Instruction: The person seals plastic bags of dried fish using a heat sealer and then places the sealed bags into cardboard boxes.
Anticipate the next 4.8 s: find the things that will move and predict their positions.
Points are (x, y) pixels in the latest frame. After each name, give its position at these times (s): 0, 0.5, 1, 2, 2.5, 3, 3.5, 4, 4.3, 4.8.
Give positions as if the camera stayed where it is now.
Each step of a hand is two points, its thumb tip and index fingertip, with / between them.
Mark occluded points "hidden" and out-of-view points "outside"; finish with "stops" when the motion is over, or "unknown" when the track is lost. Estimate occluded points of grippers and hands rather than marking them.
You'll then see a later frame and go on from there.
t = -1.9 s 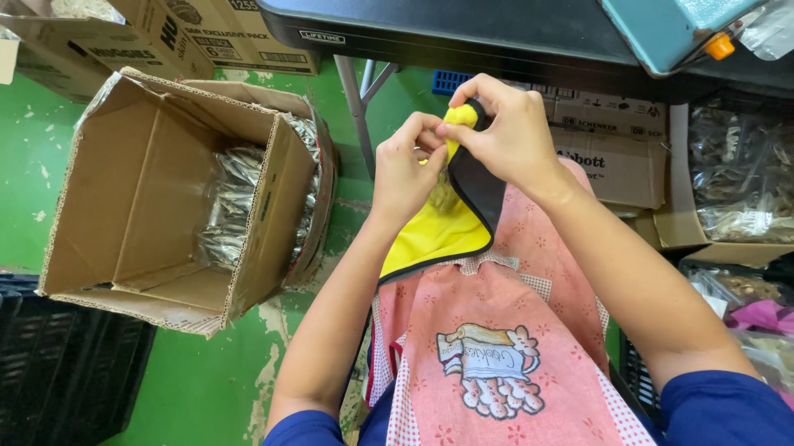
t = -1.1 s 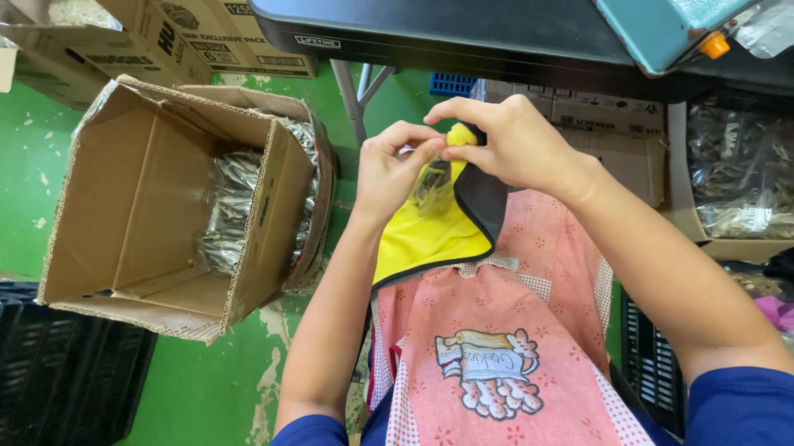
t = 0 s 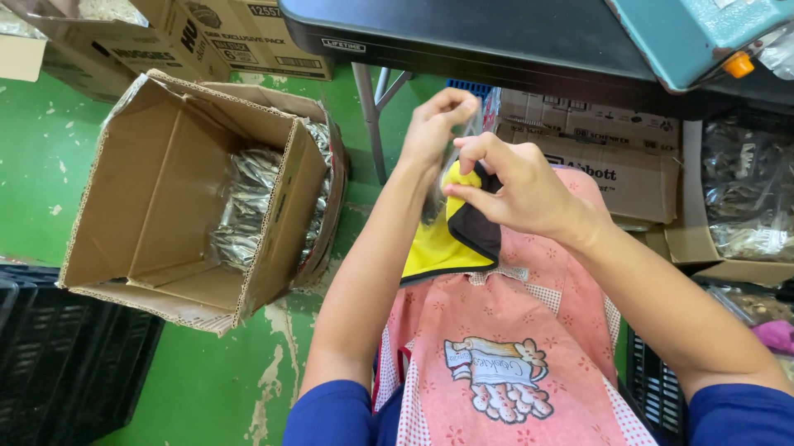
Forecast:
yellow and grey cloth: (453, 235) (450, 233) (453, 231) (454, 235) (452, 237) (454, 241) (457, 242) (506, 240) stops
clear bag of dried fish: (440, 180) (444, 195) (445, 193) (448, 186) (444, 192) (436, 186) (446, 193) (449, 189) (429, 212) (442, 217)
left hand: (475, 101)/(476, 96) (460, 115)/(470, 124) (460, 164)/(458, 145) (451, 158)/(447, 146) (453, 155)/(452, 148) (413, 132)/(408, 129) (418, 146)/(416, 152) (458, 204)/(455, 161) (446, 199)/(433, 167) (443, 258)/(459, 216)
right hand: (447, 184)/(461, 171) (457, 162)/(482, 127) (461, 159)/(475, 119) (463, 158)/(476, 126) (457, 168)/(447, 130) (482, 191)/(469, 153) (531, 194)/(523, 140) (480, 213)/(478, 163) (482, 183)/(485, 185) (482, 217)/(481, 217)

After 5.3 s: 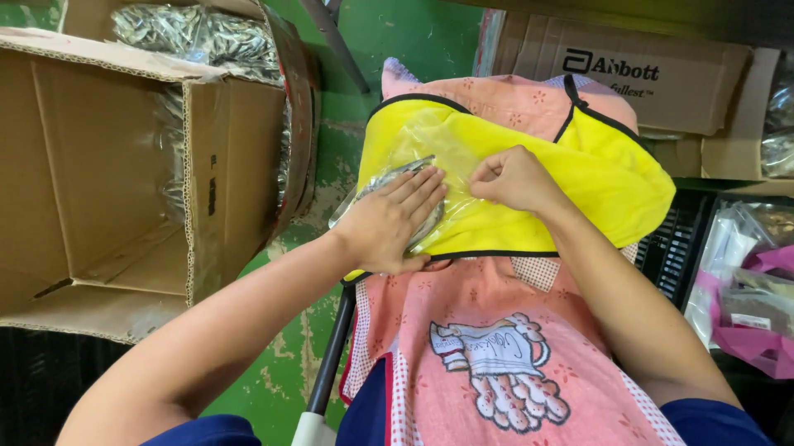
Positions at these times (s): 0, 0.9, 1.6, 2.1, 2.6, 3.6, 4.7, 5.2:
clear bag of dried fish: (416, 186) (410, 178) (401, 176) (386, 190) (394, 234) hidden hidden hidden
left hand: (424, 260)/(445, 188) (429, 251)/(448, 178) (428, 248)/(445, 174) (434, 250)/(441, 172) (433, 231)/(426, 171) outside outside outside
right hand: (472, 192)/(470, 188) (449, 161)/(456, 156) (423, 142)/(430, 138) (404, 126)/(410, 131) (434, 157)/(445, 157) unknown

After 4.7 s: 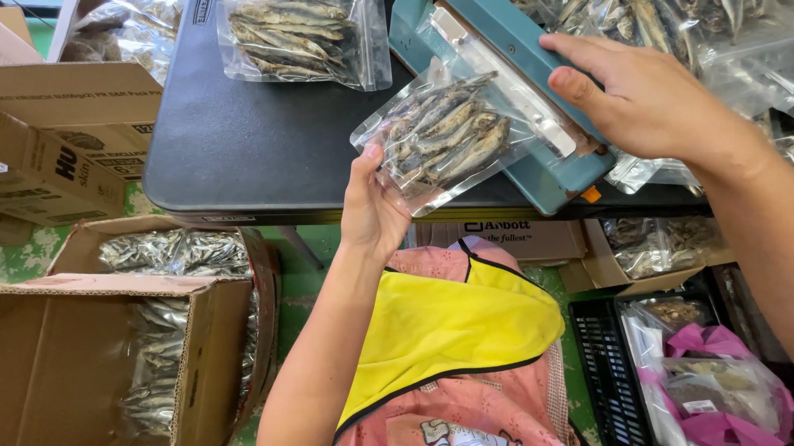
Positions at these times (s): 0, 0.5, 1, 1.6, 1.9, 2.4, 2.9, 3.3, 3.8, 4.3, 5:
clear bag of dried fish: (444, 136) (446, 136) (449, 130) (470, 122) (475, 124) (481, 144) (789, 318) outside outside hidden hidden
clear bag of dried fish: (298, 40) (298, 40) (298, 40) (298, 40) (298, 40) (298, 40) (298, 40) (298, 40) (298, 40) (298, 40) (302, 89)
left hand: (379, 148)/(397, 126) (381, 150)/(396, 127) (381, 151)/(398, 127) (377, 154)/(397, 131) (376, 155)/(394, 133) (378, 148)/(399, 135) (470, 227)/(485, 187) outside/(787, 88) outside/(789, 125) (393, 132)/(398, 111) (359, 173)/(334, 125)
right hand: (560, 84)/(548, 33) (559, 88)/(549, 37) (582, 91)/(551, 46) (578, 121)/(598, 121) (588, 109)/(608, 146) (578, 107)/(616, 137) (674, 236)/(635, 225) outside outside (404, 173)/(405, 123) (380, 115)/(383, 103)

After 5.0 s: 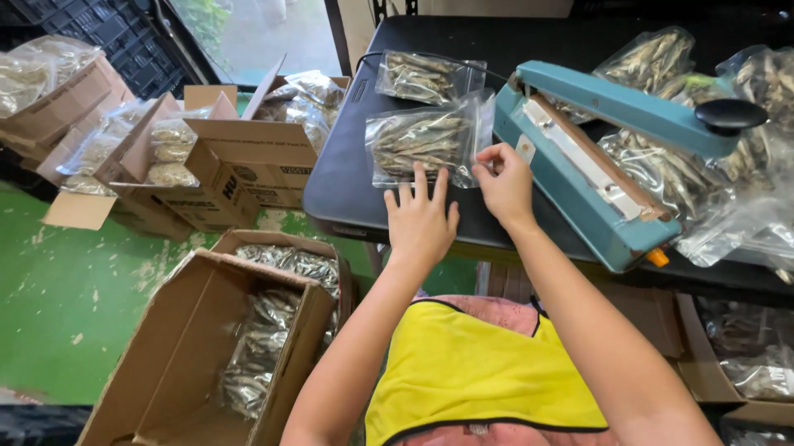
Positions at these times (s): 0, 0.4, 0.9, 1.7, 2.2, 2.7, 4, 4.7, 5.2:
yellow and grey cloth: (478, 369) (478, 369) (478, 369) (478, 369) (478, 369) (498, 373) (453, 382) stops
clear bag of dried fish: (424, 145) (470, 268) (443, 363) (437, 370) (448, 352) (525, 342) (436, 354) (436, 357) (435, 364)
left hand: (455, 206)/(443, 169) (462, 277)/(423, 219) (430, 335)/(433, 338) (430, 323)/(434, 328) (427, 298)/(418, 312) (502, 315)/(503, 330) (423, 320)/(424, 313) (432, 315)/(432, 309) (437, 334)/(443, 323)
right hand: (477, 168)/(482, 160) (514, 235)/(546, 233) (469, 330)/(483, 323) (439, 347)/(453, 344) (474, 367)/(482, 351) (626, 403)/(619, 405) (431, 330)/(446, 330) (445, 329)/(432, 306) (445, 327)/(428, 300)

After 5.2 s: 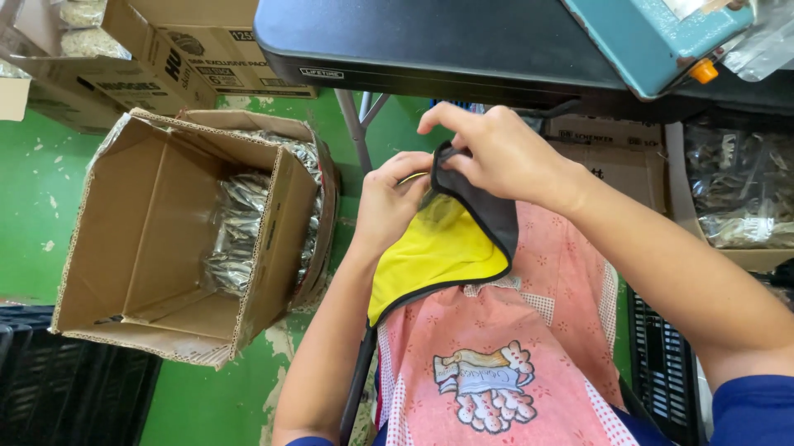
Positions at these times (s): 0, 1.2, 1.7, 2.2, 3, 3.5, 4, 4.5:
yellow and grey cloth: (447, 242) (452, 245) (448, 261) (452, 235) (447, 237) (448, 240) (454, 243) (454, 247)
clear bag of dried fish: (434, 208) (426, 182) (464, 172) (436, 206) (436, 208) (437, 206) (436, 191) (449, 195)
left hand: (436, 177)/(443, 161) (408, 129)/(406, 121) (487, 139)/(489, 134) (444, 169)/(446, 153) (443, 167)/(444, 156) (432, 161)/(436, 156) (412, 160)/(411, 155) (424, 171)/(419, 164)
right hand: (446, 166)/(427, 132) (465, 185)/(463, 154) (435, 242)/(446, 223) (445, 158)/(481, 117) (457, 168)/(440, 119) (448, 161)/(433, 119) (496, 181)/(476, 154) (520, 189)/(499, 150)

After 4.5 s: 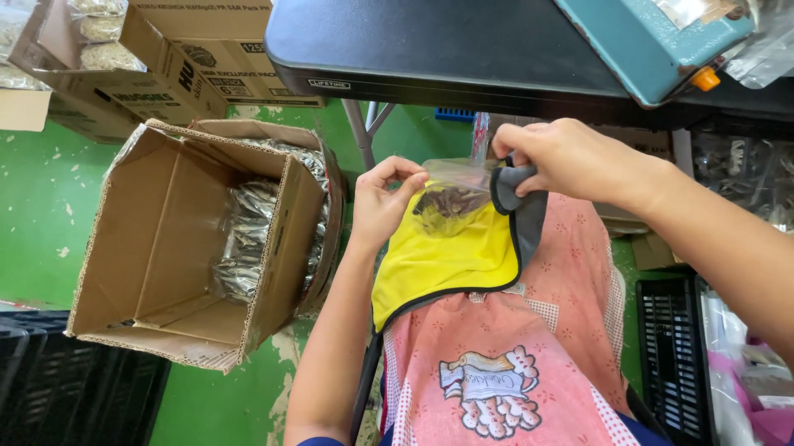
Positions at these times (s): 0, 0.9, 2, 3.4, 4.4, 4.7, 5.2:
yellow and grey cloth: (459, 250) (501, 261) stops
clear bag of dried fish: (453, 198) (446, 264) (445, 249) (439, 246) (439, 242) (426, 253) (551, 68)
left hand: (428, 174)/(424, 168) (462, 264)/(464, 240) (454, 296)/(452, 233) (457, 290)/(449, 230) (454, 284)/(447, 230) (394, 245)/(388, 263) (459, 95)/(469, 66)
right hand: (523, 192)/(502, 154) (469, 229)/(460, 213) (472, 234)/(477, 237) (425, 214)/(434, 210) (474, 235)/(476, 231) (470, 231)/(469, 230) (745, 20)/(739, 20)

